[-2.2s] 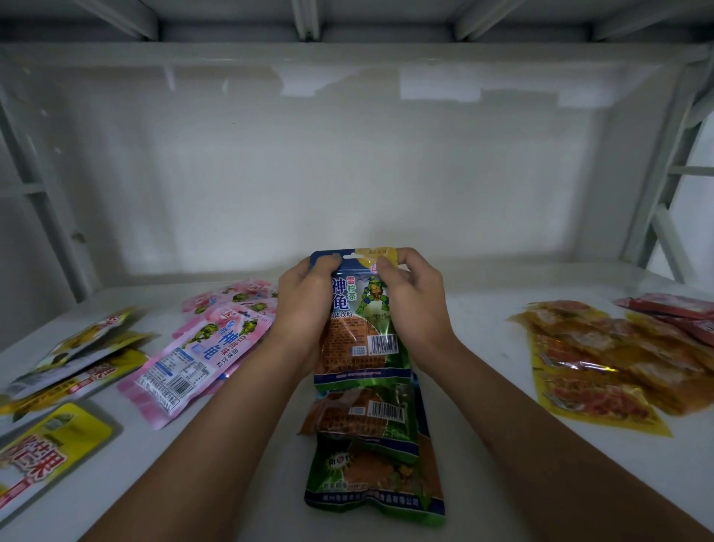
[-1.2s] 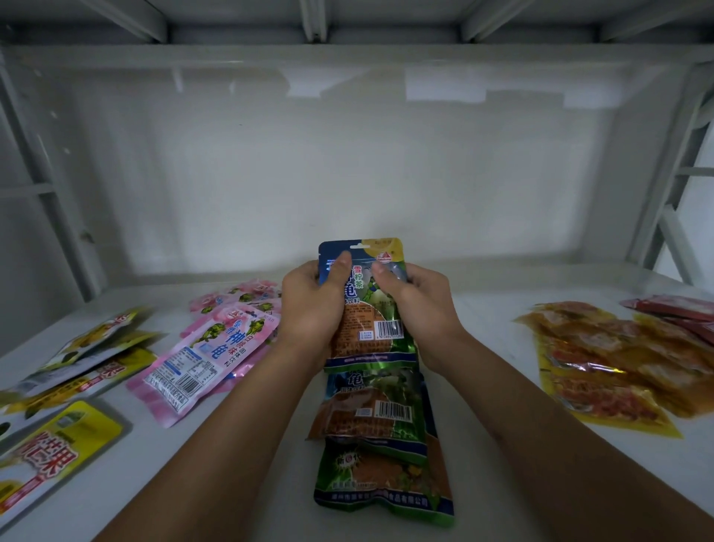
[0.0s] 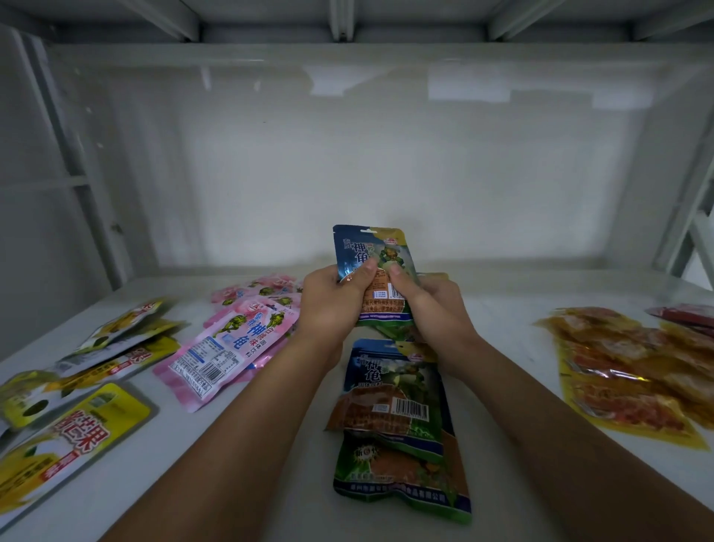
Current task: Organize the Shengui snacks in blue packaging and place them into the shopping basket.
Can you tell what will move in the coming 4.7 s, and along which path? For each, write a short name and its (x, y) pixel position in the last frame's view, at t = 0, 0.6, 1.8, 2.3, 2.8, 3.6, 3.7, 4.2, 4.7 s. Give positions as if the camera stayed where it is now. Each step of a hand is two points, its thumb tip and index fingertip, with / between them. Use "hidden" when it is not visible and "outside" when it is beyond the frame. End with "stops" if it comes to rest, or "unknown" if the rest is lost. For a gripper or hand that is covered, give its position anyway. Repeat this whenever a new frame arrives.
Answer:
blue and green Shengui snack packet: (378, 279) (387, 258) (388, 247) (393, 239) (394, 235) (395, 237) (397, 239) (396, 247) (393, 255)
left hand: (372, 259)/(376, 273) (379, 272)/(389, 284) (369, 249)/(384, 276) (386, 246)/(390, 280) (383, 245)/(390, 275) (377, 249)/(383, 279) (375, 250)/(386, 271) (376, 262)/(384, 270) (385, 261)/(390, 273)
right hand: (388, 264)/(379, 296) (403, 253)/(403, 287) (403, 255)/(390, 294) (416, 242)/(395, 284) (410, 247)/(395, 283) (404, 245)/(399, 286) (408, 245)/(402, 290) (414, 257)/(396, 269) (406, 258)/(393, 267)

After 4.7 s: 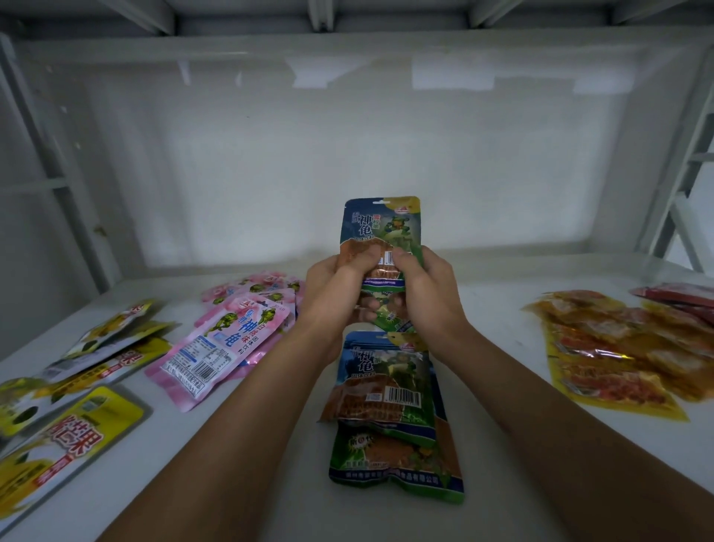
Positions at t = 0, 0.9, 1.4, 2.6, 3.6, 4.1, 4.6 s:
blue and green Shengui snack packet: (382, 246) (387, 250) (385, 262) (400, 332) (405, 333) (386, 344) (386, 344)
blue and green Shengui snack packet: (386, 313) (386, 313) (386, 313) (386, 313) (412, 268) (408, 228) (384, 242)
left hand: (374, 252)/(380, 264) (377, 251)/(380, 259) (374, 245)/(376, 260) (389, 315)/(365, 323) (396, 313)/(386, 291) (376, 261)/(371, 265) (363, 270)/(371, 276)
right hand: (395, 248)/(382, 258) (390, 247)/(384, 257) (395, 244)/(389, 250) (416, 293)/(427, 292) (419, 275)/(418, 274) (424, 255)/(432, 256) (393, 264)/(386, 264)

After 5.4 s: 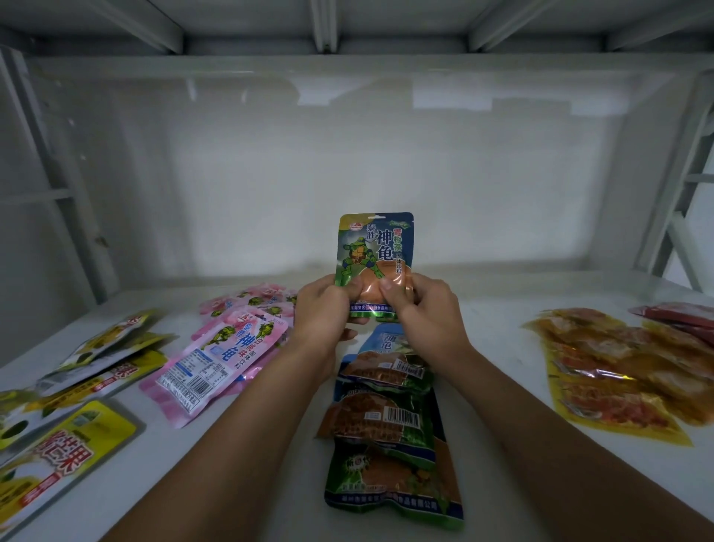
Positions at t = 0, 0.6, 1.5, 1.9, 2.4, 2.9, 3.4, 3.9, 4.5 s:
blue and green Shengui snack packet: (375, 266) (381, 270) (384, 280) (386, 297) (381, 307) (382, 311) (388, 291) (380, 280) (383, 265)
left hand: (356, 279)/(364, 283) (370, 288)/(376, 283) (375, 282)/(381, 286) (382, 282)/(387, 291) (370, 277)/(379, 276) (357, 268)/(373, 268) (372, 272)/(381, 279) (368, 260)/(375, 287) (374, 268)/(381, 283)
right hand: (385, 277)/(386, 299) (389, 271)/(384, 305) (396, 271)/(391, 276) (395, 266)/(388, 264) (402, 261)/(384, 268) (404, 275)/(394, 261) (407, 258)/(394, 272) (388, 274)/(383, 286) (393, 270)/(393, 297)

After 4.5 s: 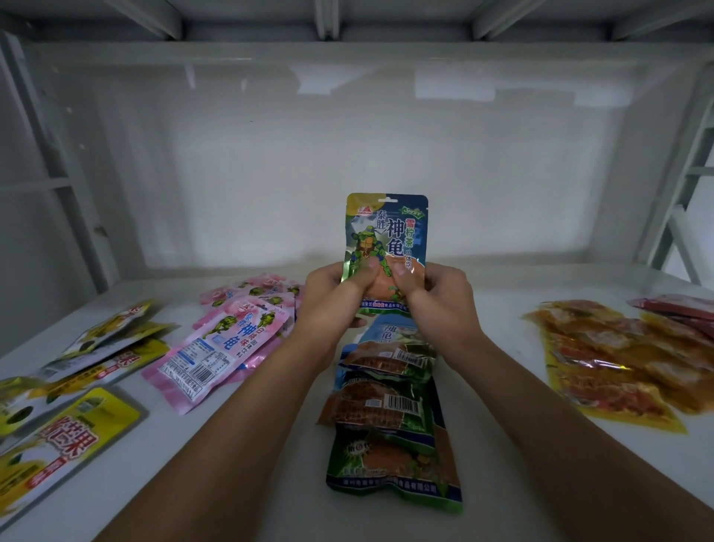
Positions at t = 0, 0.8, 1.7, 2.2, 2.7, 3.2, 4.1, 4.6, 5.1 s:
blue and green Shengui snack packet: (385, 255) (384, 244) (388, 244) (380, 247) (379, 249) (379, 253) (387, 259) (393, 271) (391, 284)
left hand: (375, 258)/(382, 274) (371, 270)/(346, 258) (361, 273)/(376, 265) (368, 278)/(373, 274) (377, 271)/(381, 273) (371, 271)/(378, 274) (385, 286)/(387, 281) (379, 275)/(384, 283) (380, 272)/(384, 265)
right hand: (394, 260)/(393, 288) (394, 267)/(390, 290) (394, 270)/(399, 267) (401, 261)/(398, 282) (404, 263)/(393, 277) (391, 267)/(395, 285) (398, 266)/(391, 273) (400, 262)/(393, 268) (401, 259)/(392, 262)

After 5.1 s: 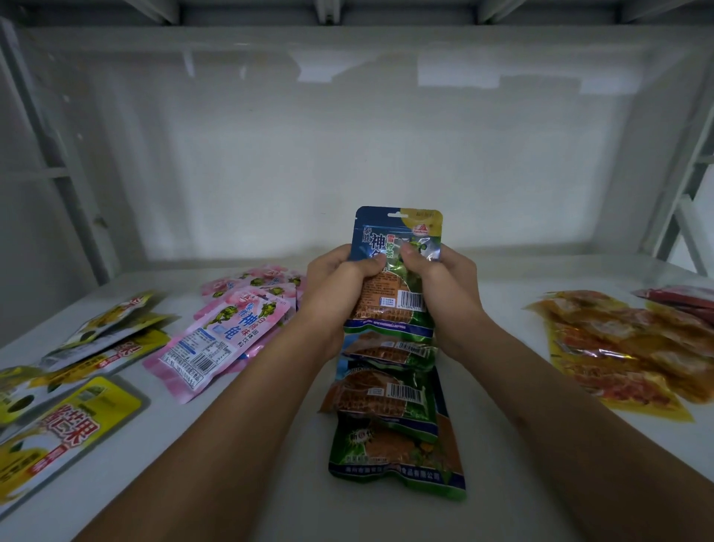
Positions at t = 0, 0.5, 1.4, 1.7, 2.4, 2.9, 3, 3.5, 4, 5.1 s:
blue and green Shengui snack packet: (394, 274) (391, 275) (388, 289) (389, 293) (390, 283) (387, 280) (385, 276) (389, 266) (395, 268) (391, 246)
left hand: (383, 261)/(387, 254) (373, 248)/(384, 255) (365, 242)/(381, 242) (366, 237)/(385, 245) (381, 249)/(385, 250) (380, 240)/(378, 270) (378, 239)/(381, 262) (380, 246)/(386, 263) (384, 258)/(386, 267) (385, 256)/(392, 260)
right hand: (403, 248)/(395, 251) (403, 240)/(391, 253) (401, 249)/(390, 255) (403, 248)/(402, 242) (404, 247)/(392, 268) (406, 240)/(394, 271) (398, 243)/(389, 262) stops

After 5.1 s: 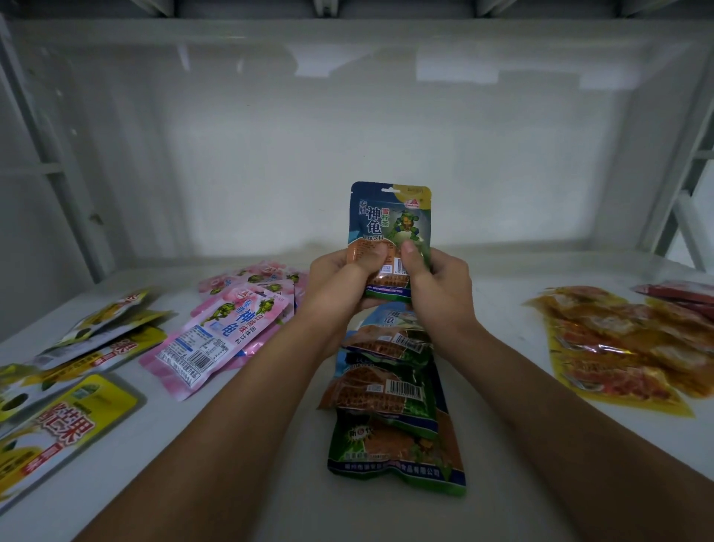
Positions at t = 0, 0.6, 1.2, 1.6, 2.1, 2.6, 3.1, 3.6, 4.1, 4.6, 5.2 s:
blue and green Shengui snack packet: (389, 241) (387, 235) (390, 226) (393, 223) (385, 216) (386, 227) (379, 231) (388, 237) (388, 235) (380, 241) (379, 242)
left hand: (384, 252)/(391, 256) (376, 262)/(381, 250) (377, 253)/(377, 257) (375, 249)/(377, 257) (374, 255)/(376, 249) (380, 262)/(384, 255) (374, 273)/(381, 260) (381, 263)/(389, 259) (376, 271)/(385, 263) (387, 254)/(385, 258) (377, 251)/(379, 259)
right hand: (405, 239)/(392, 260) (395, 254)/(390, 256) (406, 244)/(396, 252) (411, 242)/(394, 262) (390, 242)/(387, 255) (402, 247)/(398, 259) (395, 260)/(391, 260) (406, 251)/(403, 265) (401, 252)/(393, 261) (394, 247)/(385, 257) (399, 252)/(387, 262)

